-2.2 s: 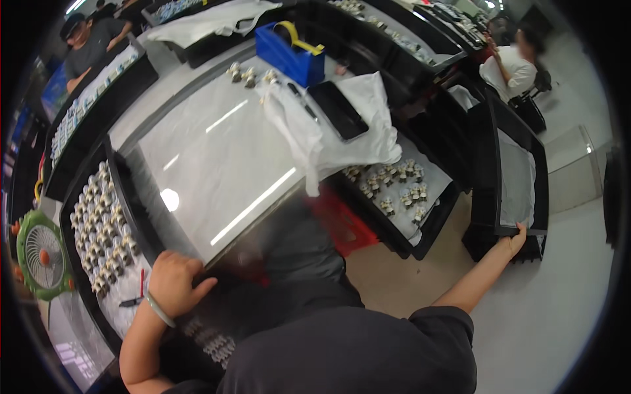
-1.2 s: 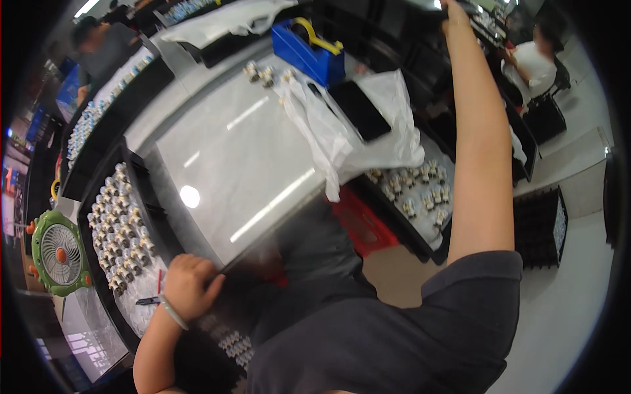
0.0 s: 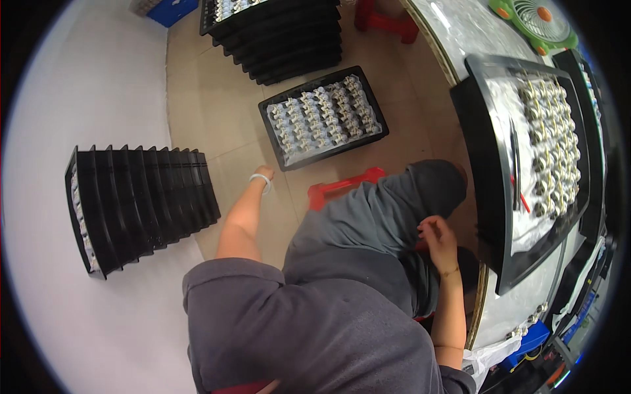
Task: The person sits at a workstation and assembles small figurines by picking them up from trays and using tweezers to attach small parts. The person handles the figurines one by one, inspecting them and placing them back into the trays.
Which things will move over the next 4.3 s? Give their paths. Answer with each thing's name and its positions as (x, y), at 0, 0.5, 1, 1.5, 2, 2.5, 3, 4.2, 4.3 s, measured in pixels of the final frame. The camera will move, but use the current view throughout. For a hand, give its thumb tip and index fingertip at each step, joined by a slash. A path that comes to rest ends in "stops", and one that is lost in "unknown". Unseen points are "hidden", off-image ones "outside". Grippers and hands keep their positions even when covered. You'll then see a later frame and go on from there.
black tray full of figurines: (323, 117) (323, 109) (326, 111) (330, 112) (385, 98) (440, 83) (550, 228) (557, 241) (557, 238)
left hand: (273, 171)/(272, 173) (280, 154)/(281, 156) (266, 136)/(270, 147) (269, 139)/(268, 139) (239, 187)/(245, 182) (198, 185)/(214, 182) (395, 147)/(394, 121) (504, 264)/(525, 249) (507, 270)/(526, 259)
right hand: (424, 224)/(422, 226) (417, 181)/(421, 192) (404, 178)/(412, 188) (398, 172)/(405, 183) (370, 111)/(369, 117) (425, 86)/(434, 85) (550, 263)/(549, 248) (524, 278)/(538, 263) (527, 283)/(541, 267)

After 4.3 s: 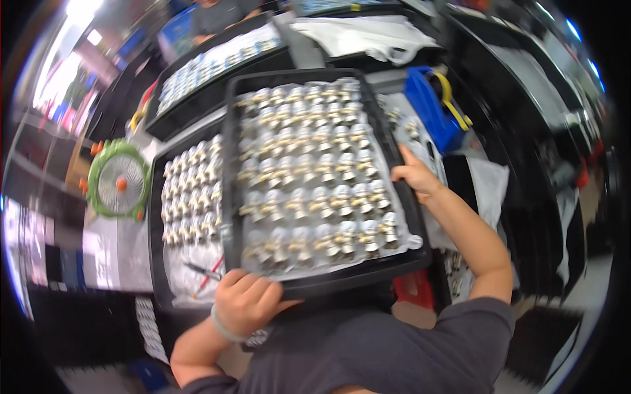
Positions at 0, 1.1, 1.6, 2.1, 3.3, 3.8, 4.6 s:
black tray full of figurines: (317, 177) (345, 167) (345, 165) (327, 182) stops
blue-haired figurine: hidden hidden hidden hidden (209, 234) (219, 229) (227, 224)
left hand: (295, 298)/(269, 301) (260, 302)/(238, 301) (238, 241)/(233, 241) (269, 122)/(267, 121) (204, 265)/(208, 203) (228, 251)/(210, 206) (244, 247)/(223, 212)
right hand: (393, 178)/(387, 144) (414, 160)/(403, 126) (411, 162)/(404, 126) (286, 184)/(272, 177) (309, 130)/(303, 129) (307, 126)/(301, 127) (313, 123)/(308, 124)

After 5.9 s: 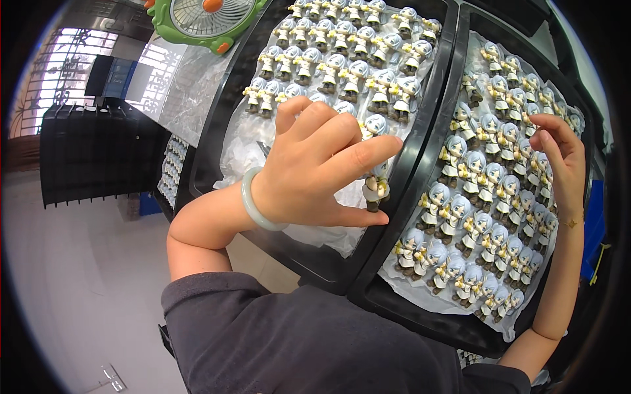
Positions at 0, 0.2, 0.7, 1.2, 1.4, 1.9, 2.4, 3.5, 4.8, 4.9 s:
blue-haired figurine: (376, 182) (372, 188) (452, 310) (515, 380) (468, 355) hidden hidden hidden hidden hidden
blue-haired figurine: hidden hidden hidden hidden hidden hidden hidden (376, 177) (240, 128) (239, 128)
left hand: (375, 213)/(392, 144) (373, 219)/(389, 150) (443, 311)/(485, 300) (502, 179)/(546, 165) (470, 109)/(493, 93) (465, 64)/(473, 57) (482, 43)/(478, 36) (365, 196)/(402, 130) (229, 145)/(247, 107) (229, 144)/(246, 107)
right hand: (541, 132)/(531, 120) (535, 131)/(527, 119) (434, 340)/(470, 281) (505, 379)/(520, 377) (463, 357)/(471, 355) (465, 347)/(477, 346) (560, 336)/(568, 322) (421, 251)/(404, 208) (434, 244)/(409, 206) (434, 244)/(409, 205)

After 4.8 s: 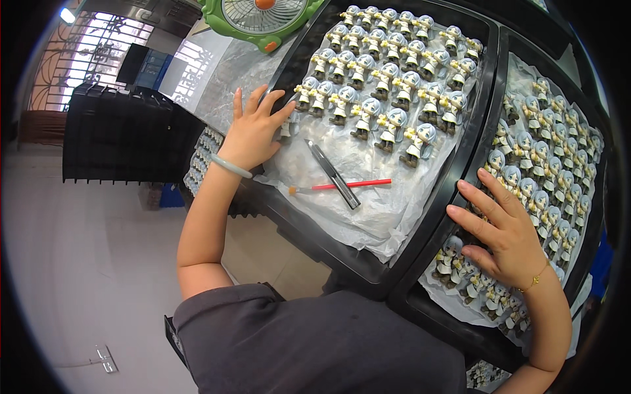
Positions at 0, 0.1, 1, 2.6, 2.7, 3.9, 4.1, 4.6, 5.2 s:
blue-haired figurine: hidden hidden hidden hidden hidden hidden (528, 96) (525, 100) (444, 173)
blue-haired figurine: (390, 129) (390, 129) (390, 129) (379, 119) stops
left hand: (272, 142)/(295, 106) (272, 140)/(295, 106) (326, 119)/(345, 84) (366, 135)/(384, 100) (374, 137)/(395, 101) (463, 106)/(490, 76) (528, 102)/(526, 82) (527, 94)/(528, 66) (414, 218)/(467, 108)

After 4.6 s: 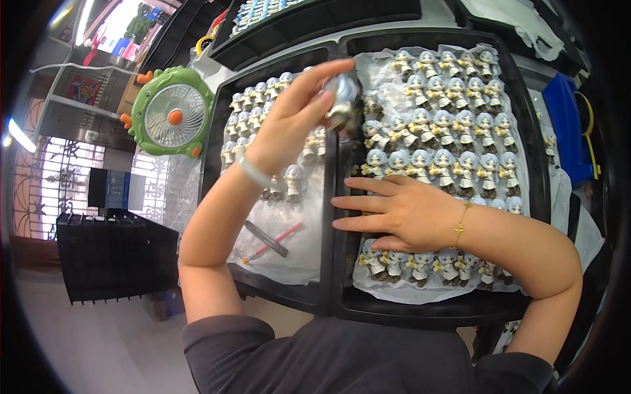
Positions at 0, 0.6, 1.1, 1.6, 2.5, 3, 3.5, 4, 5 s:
blue-haired figurine: (343, 101) (268, 212) (281, 201) (286, 207) (323, 178) (313, 180) stops
blue-haired figurine: hidden (370, 105) (370, 105) (370, 105) (370, 105) (370, 105) (370, 105) (370, 105) (373, 88)
red brush and metal tweezers: (270, 241) (270, 241) (270, 241) (270, 241) (270, 241) (270, 241) (292, 244) (276, 166) hidden
left hand: (337, 98)/(343, 66) (294, 246)/(261, 164) (291, 221)/(284, 163) (302, 227)/(284, 174) (322, 198)/(326, 163) (271, 206)/(279, 183) (280, 249)/(281, 240) (250, 176)/(259, 169) (374, 106)/(373, 72)
right hand: (376, 247)/(342, 226) (388, 241)/(345, 225) (393, 239)/(347, 223) (395, 237)/(347, 223) (394, 238)/(347, 224) (397, 236)/(349, 221) (389, 238)/(345, 222) (380, 239)/(345, 223) (378, 240)/(340, 222)

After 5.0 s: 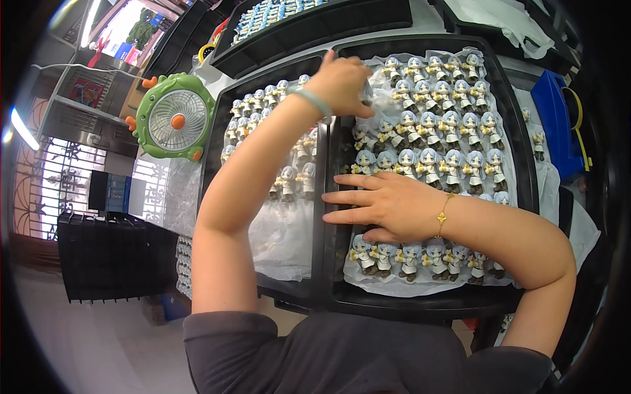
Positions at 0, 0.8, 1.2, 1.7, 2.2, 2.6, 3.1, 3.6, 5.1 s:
blue-haired figurine: (366, 94) (303, 198) (289, 199) (300, 208) (302, 215) (212, 173) (236, 214) hidden (215, 204)
blue-haired figurine: (392, 69) (392, 69) (392, 69) (392, 69) (392, 69) (392, 69) (392, 69) (392, 69) (302, 185)
left hand: (367, 111)/(367, 79) (303, 237)/(295, 167) (288, 240)/(286, 161) (304, 224)/(308, 169) (319, 242)/(301, 184) (226, 196)/(208, 159) (233, 230)/(235, 202) (271, 184)/(283, 145) (305, 236)/(311, 142)

